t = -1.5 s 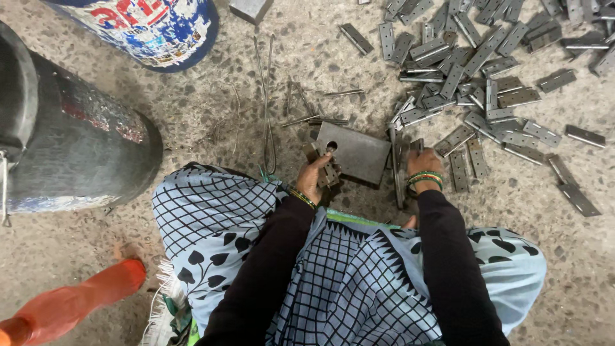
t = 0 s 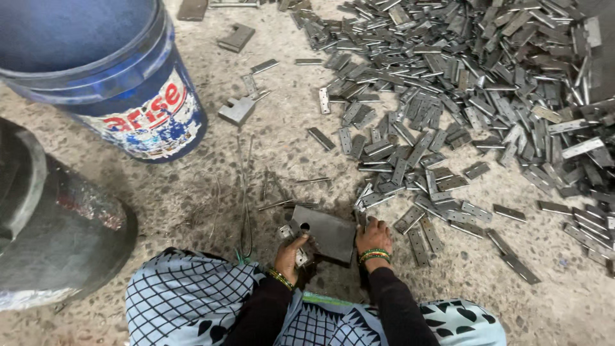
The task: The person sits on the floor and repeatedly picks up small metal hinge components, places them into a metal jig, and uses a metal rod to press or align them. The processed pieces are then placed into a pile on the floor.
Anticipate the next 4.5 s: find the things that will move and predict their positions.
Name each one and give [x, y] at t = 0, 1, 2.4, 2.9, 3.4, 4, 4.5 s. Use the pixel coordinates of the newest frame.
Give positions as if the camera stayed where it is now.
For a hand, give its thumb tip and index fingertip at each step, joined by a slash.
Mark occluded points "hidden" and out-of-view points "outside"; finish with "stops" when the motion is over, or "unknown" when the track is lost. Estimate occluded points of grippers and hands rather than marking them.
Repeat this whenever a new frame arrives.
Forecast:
stack of metal hinges: [293, 245] [294, 251] [299, 237] [297, 239] [309, 243] [301, 243] [293, 243]
steel hinge: hidden [375, 235] [317, 241] [317, 242] [327, 241] hidden hidden
brownish metal hinge: [419, 247] [419, 247] [419, 247] [419, 247] [419, 247] [419, 247] [418, 234]
left hand: [305, 237]/[310, 237] [302, 241]/[304, 240] [317, 244]/[310, 244] [315, 246]/[313, 243] [312, 242]/[306, 237] [304, 240]/[309, 241] [304, 240]/[308, 241]
right hand: [356, 226]/[368, 219] [372, 231]/[388, 220] [321, 255]/[325, 241] [323, 255]/[328, 249] [333, 242]/[333, 242] [355, 235]/[356, 224] [410, 241]/[422, 240]

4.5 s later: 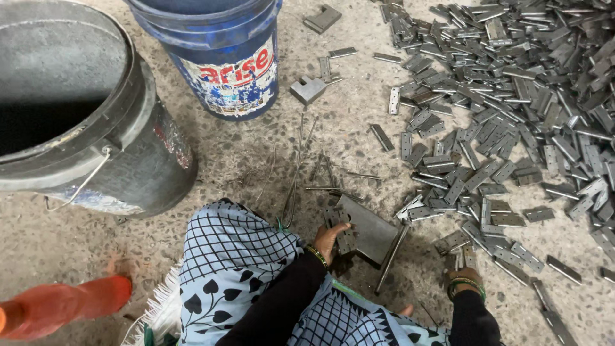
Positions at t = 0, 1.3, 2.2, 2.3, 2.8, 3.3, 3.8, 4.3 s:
metal rod hammer: [392, 258] [392, 258] [392, 258] [392, 258] [392, 258] [391, 234] [408, 187] [406, 194]
stack of metal hinges: [337, 226] [344, 232] [355, 216] [357, 221] [360, 218] [358, 214] [357, 221] [363, 222]
brownish metal hinge: [459, 261] [363, 236] hidden hidden hidden hidden hidden hidden
left hand: [350, 226]/[351, 229] [358, 234]/[349, 229] [366, 227]/[358, 209] [369, 232]/[366, 216] [369, 227]/[368, 211] [368, 224]/[366, 209] [367, 230]/[366, 215] [369, 230]/[368, 215]
right hand: [448, 266]/[460, 269] [368, 246]/[371, 239] [395, 264]/[409, 261] [393, 266]/[406, 264] [408, 266]/[422, 266] [391, 252]/[401, 254] [438, 229]/[432, 224] [426, 250]/[415, 245]

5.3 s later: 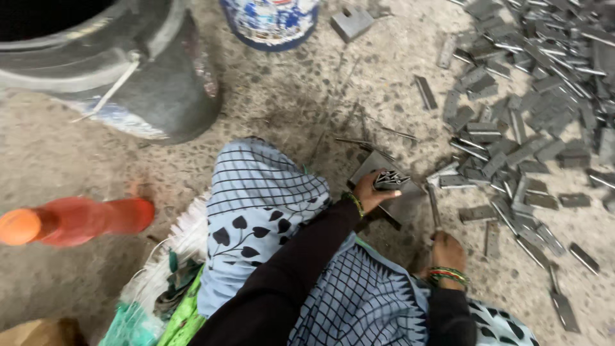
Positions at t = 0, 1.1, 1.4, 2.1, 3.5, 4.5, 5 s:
metal rod hammer: [434, 211] [433, 235] stops
stack of metal hinges: hidden hidden hidden hidden [366, 184] [381, 186] [373, 180]
right hand: [439, 232]/[437, 239] [527, 249]/[533, 255] [514, 255]/[530, 259] [501, 201]/[490, 201] [404, 210]/[414, 193] [396, 201]/[397, 193] [481, 194]/[484, 180]

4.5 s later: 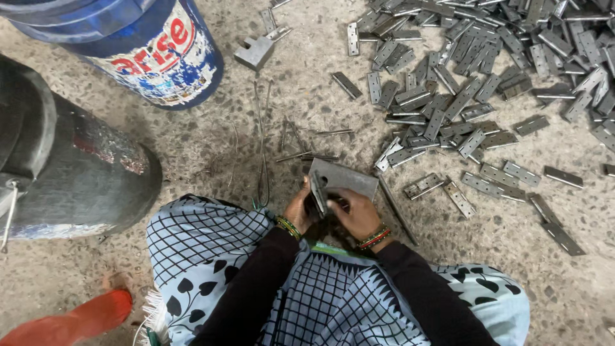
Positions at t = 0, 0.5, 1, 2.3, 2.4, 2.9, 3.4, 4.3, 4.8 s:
brownish metal hinge: [423, 185] [423, 185] [423, 185] [423, 185] [423, 185] [428, 200] [383, 175] [337, 193] [345, 196]
left hand: [308, 182]/[323, 186] [318, 188]/[326, 187] [325, 189]/[323, 192] [322, 190]/[327, 194] [325, 192]/[325, 196] [324, 195]/[327, 194] [333, 195]/[327, 186] [329, 194]/[326, 190] [330, 192]/[319, 199]
right hand: [329, 203]/[331, 194] [420, 153]/[416, 139] [355, 192]/[360, 180] [332, 214]/[333, 203] [355, 200]/[355, 187] [431, 210]/[438, 186] [379, 190]/[373, 175] [331, 207]/[339, 192] [348, 195]/[353, 197]

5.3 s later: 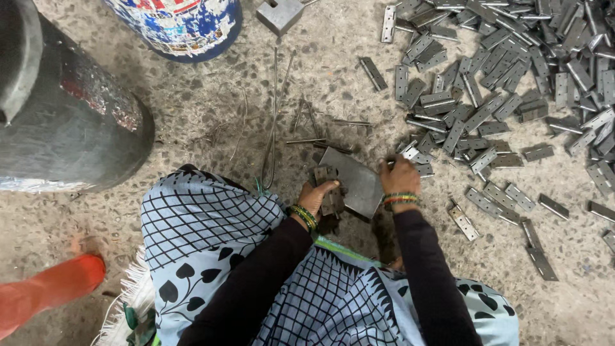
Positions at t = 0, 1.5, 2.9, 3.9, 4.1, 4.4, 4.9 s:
shiny steel hinge: [407, 153] [350, 185] hidden hidden hidden hidden hidden
steel hinge: [423, 170] [423, 170] [417, 182] [358, 187] [350, 192] stops
right hand: [378, 164]/[395, 164] [352, 203]/[358, 198] [421, 191]/[428, 173] [367, 193]/[371, 188] [354, 198]/[358, 188] [354, 200]/[358, 191] [355, 206]/[356, 195]

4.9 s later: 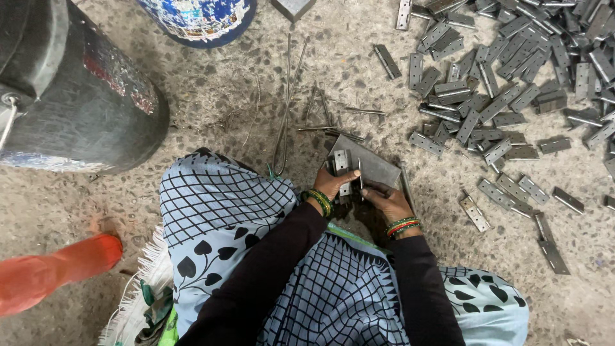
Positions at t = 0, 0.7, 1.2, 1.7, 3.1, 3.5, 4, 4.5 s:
metal rod hammer: [407, 190] [407, 190] [407, 190] [407, 190] [407, 190] [407, 190] [403, 193] [441, 139]
stack of metal hinges: [342, 171] [340, 162] [340, 166] [339, 167] [336, 166] [339, 159] [360, 165] [367, 174]
steel hinge: [427, 144] [427, 144] [420, 135] [426, 162] [361, 171] hidden hidden hidden
left hand: [357, 172]/[340, 174] [351, 166]/[335, 163] [349, 165]/[345, 160] [349, 166]/[346, 162] [352, 166]/[345, 160] [348, 161]/[344, 154] [371, 181]/[364, 156] [372, 192]/[372, 171]
right hand: [364, 192]/[364, 182] [373, 186]/[373, 175] [416, 146]/[418, 130] [426, 155]/[432, 150] [372, 172]/[374, 170] [357, 182]/[362, 167] [404, 205]/[416, 199] [444, 183]/[455, 161]

